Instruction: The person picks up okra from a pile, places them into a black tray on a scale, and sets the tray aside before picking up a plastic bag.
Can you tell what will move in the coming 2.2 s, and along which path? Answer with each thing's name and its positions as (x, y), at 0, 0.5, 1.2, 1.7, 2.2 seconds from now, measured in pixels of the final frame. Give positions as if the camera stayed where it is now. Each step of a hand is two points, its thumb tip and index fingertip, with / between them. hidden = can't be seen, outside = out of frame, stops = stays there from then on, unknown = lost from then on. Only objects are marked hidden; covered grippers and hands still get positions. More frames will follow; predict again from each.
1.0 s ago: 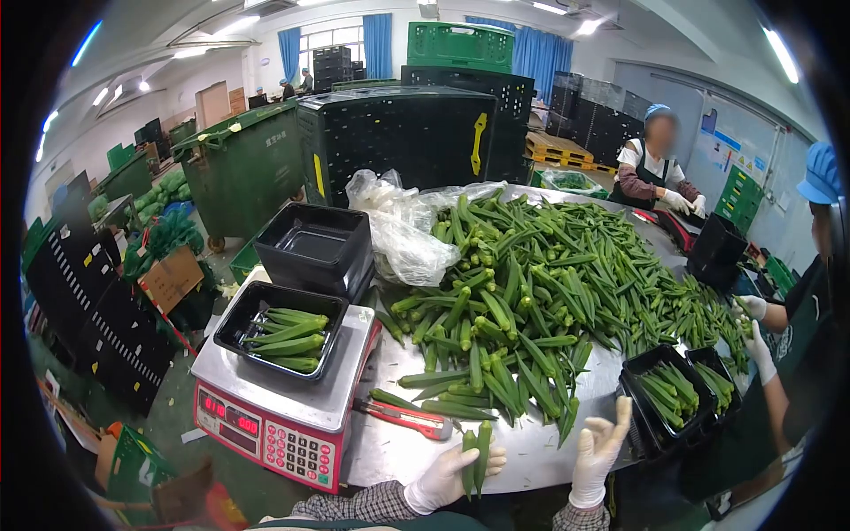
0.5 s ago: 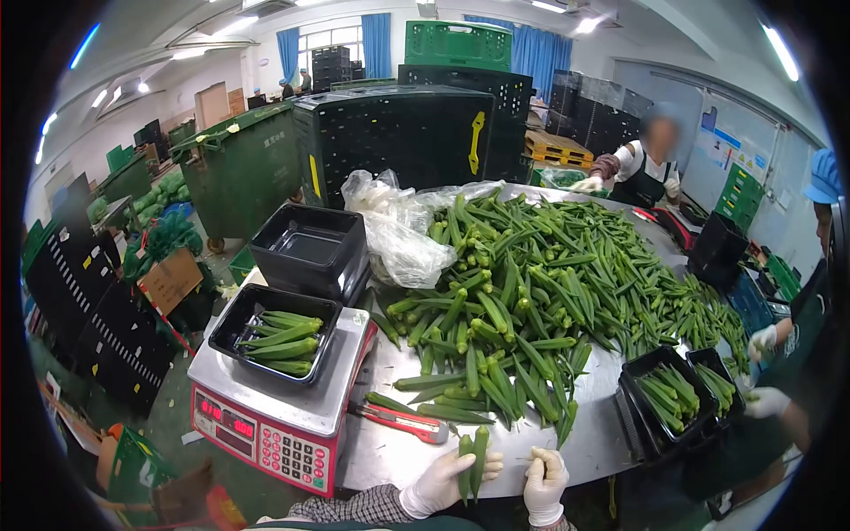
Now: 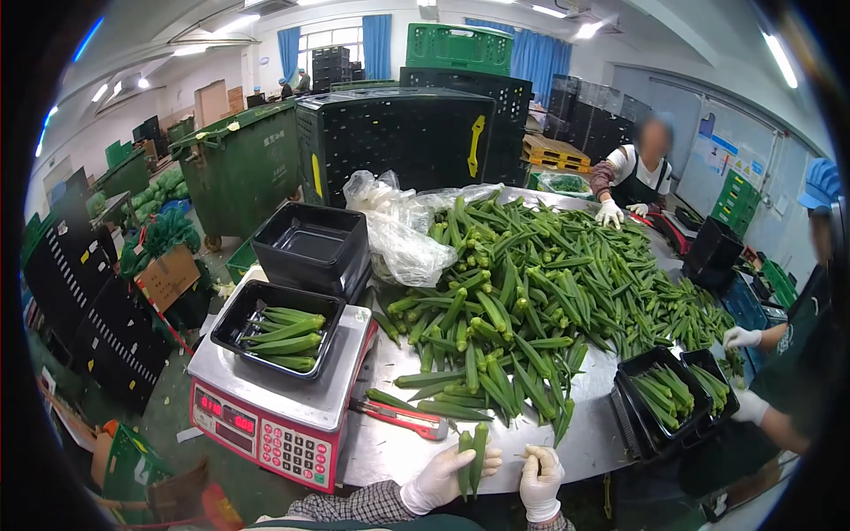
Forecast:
right hand: (535, 456)/(529, 450) (625, 389)/(672, 353) (526, 458)/(542, 435) (582, 422)/(629, 394) (507, 455)/(533, 425)

